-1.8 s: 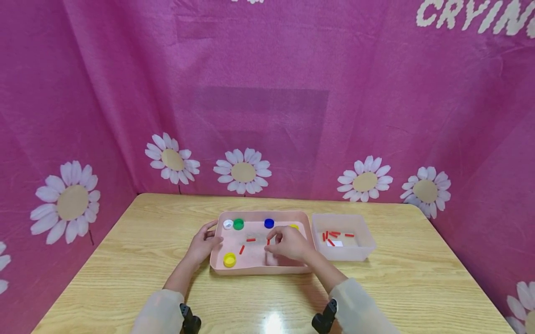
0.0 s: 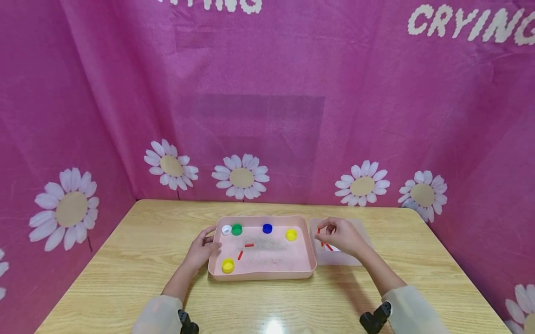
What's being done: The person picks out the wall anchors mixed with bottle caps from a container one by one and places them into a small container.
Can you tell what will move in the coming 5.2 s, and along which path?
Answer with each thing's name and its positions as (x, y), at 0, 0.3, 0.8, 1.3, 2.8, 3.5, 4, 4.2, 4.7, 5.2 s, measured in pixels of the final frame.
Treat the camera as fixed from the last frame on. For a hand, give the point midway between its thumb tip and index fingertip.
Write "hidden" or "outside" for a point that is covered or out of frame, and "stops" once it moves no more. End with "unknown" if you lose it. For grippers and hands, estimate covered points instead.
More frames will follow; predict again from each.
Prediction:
red wall anchor: (318, 231) (329, 232) (337, 234) (338, 234) hidden hidden (347, 238) stops
right hand: (318, 230) (328, 231) (335, 232) (336, 233) (332, 224) (316, 222) (300, 224) (294, 225) (275, 234) (257, 242)

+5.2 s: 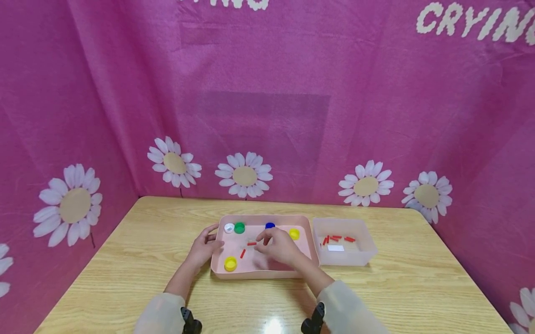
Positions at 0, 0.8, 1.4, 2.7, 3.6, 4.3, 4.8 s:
red wall anchor: (242, 253) (243, 252) (245, 252) (246, 247) (259, 240) (276, 237) (291, 234)
right hand: (259, 241) (247, 249) (246, 251) (249, 246) (262, 240) (278, 238) (293, 234)

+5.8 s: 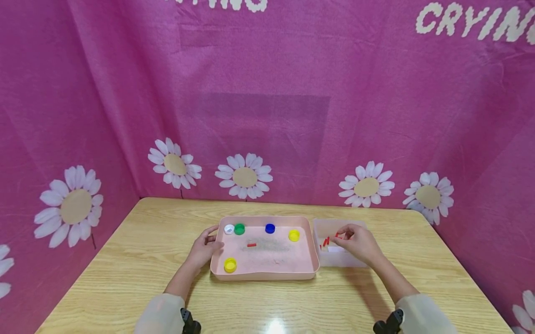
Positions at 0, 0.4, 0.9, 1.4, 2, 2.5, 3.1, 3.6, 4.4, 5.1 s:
red wall anchor: (336, 235) (338, 235) (336, 247) stops
red wall anchor: (252, 245) (252, 245) (252, 245) (252, 245) (252, 245) (252, 245) (252, 245) (251, 245) (258, 240) (288, 229)
right hand: (335, 235) (337, 235) (335, 230) (320, 222) (290, 226) (269, 235) (257, 242) (255, 243) (264, 240) (292, 229)

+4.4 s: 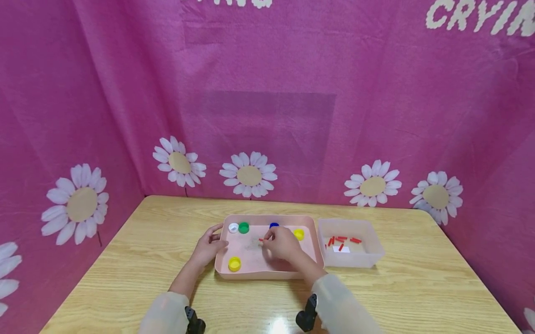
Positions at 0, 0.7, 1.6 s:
red wall anchor: (262, 239) (293, 228) (344, 235)
right hand: (268, 239) (297, 229) (347, 234)

